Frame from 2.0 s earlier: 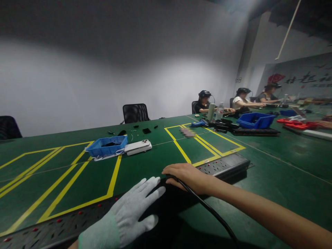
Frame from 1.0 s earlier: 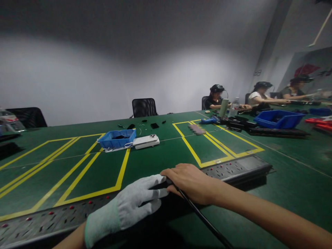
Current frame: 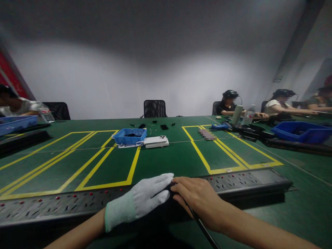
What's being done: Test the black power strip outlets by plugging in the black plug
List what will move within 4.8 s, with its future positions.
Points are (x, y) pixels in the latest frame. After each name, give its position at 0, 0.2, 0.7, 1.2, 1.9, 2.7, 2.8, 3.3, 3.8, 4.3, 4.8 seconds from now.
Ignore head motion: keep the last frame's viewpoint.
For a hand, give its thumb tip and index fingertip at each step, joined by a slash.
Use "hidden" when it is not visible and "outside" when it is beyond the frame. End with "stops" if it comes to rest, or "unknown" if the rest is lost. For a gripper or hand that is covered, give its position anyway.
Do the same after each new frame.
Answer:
black plug with cord: (176, 190) (175, 190) (179, 186) (183, 185) (178, 186) (178, 184) (177, 185) (178, 188) (179, 193) (182, 192) (183, 186)
left hand: (166, 196)/(175, 179) (169, 202)/(175, 180) (169, 205)/(176, 181) (167, 208)/(174, 181) (169, 212)/(172, 181) (170, 213)/(172, 180) (169, 213)/(172, 180) (169, 212)/(171, 182) (168, 210)/(172, 181) (169, 211)/(172, 180) (166, 209)/(172, 183)
right hand: (178, 194)/(174, 191) (176, 194)/(174, 193) (179, 188)/(177, 186) (185, 186)/(181, 183) (179, 187)/(175, 185) (175, 186)/(176, 187) (174, 186)/(176, 188) (177, 186)/(170, 184) (182, 195)/(170, 185) (184, 194)/(170, 187) (181, 197)/(175, 183)

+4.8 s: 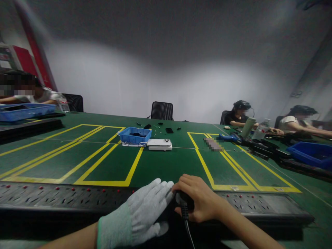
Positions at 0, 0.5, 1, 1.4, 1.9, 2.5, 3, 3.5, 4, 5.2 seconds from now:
left hand: (161, 222)/(171, 194) (167, 217)/(173, 197) (171, 218)/(172, 198) (169, 220)/(172, 198) (169, 219)/(171, 201) stops
right hand: (179, 212)/(174, 194) (179, 211)/(174, 194) (177, 211)/(174, 193) (176, 210)/(172, 186) (175, 212)/(169, 183) (175, 211)/(168, 183) (175, 212)/(171, 188) (175, 211)/(172, 189) (175, 211)/(167, 185) (175, 210)/(168, 186)

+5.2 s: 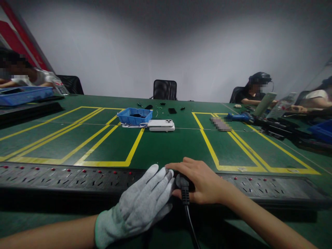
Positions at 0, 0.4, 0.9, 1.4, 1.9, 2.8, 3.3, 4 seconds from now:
left hand: (168, 203)/(172, 185) (169, 203)/(172, 185) (169, 204)/(172, 185) (164, 198)/(172, 183) (158, 200)/(172, 187) (157, 202)/(172, 186) (160, 199)/(172, 185) (161, 196)/(172, 185)

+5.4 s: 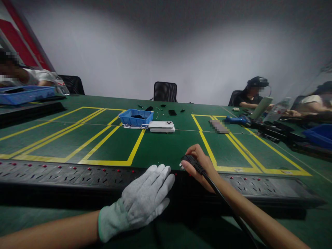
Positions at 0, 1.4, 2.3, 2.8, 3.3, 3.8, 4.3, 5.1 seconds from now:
black plug with cord: (189, 161) (167, 180) (203, 186) (204, 191) (207, 181) (202, 188) stops
left hand: (166, 197)/(175, 178) (132, 196)/(136, 163) (160, 210)/(155, 171) (183, 211)/(193, 178) stops
right hand: (182, 161)/(187, 156) (158, 195)/(166, 172) (222, 213)/(213, 180) (207, 209)/(201, 180) (209, 188)/(206, 173) (203, 195)/(198, 179) (204, 193)/(198, 180) (201, 194)/(198, 180)

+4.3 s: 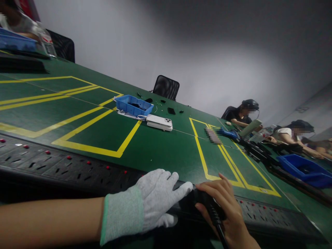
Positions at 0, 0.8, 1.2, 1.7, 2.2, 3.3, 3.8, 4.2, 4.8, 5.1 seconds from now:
right hand: (200, 203)/(197, 189) (198, 204)/(197, 189) (193, 203)/(191, 189) (193, 202)/(190, 189) (193, 202)/(192, 187) (192, 202)/(188, 188) stops

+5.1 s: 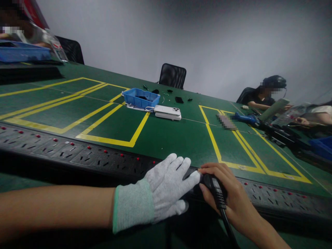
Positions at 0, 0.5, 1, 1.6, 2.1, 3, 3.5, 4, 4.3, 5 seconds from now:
left hand: (187, 201)/(197, 174) (184, 200)/(197, 174) (186, 200)/(197, 172) (187, 200)/(197, 171) (180, 203)/(198, 173) (179, 207)/(196, 175) (178, 203)/(196, 174) (176, 199)/(195, 173) (176, 198)/(195, 173) (177, 210)/(197, 177)

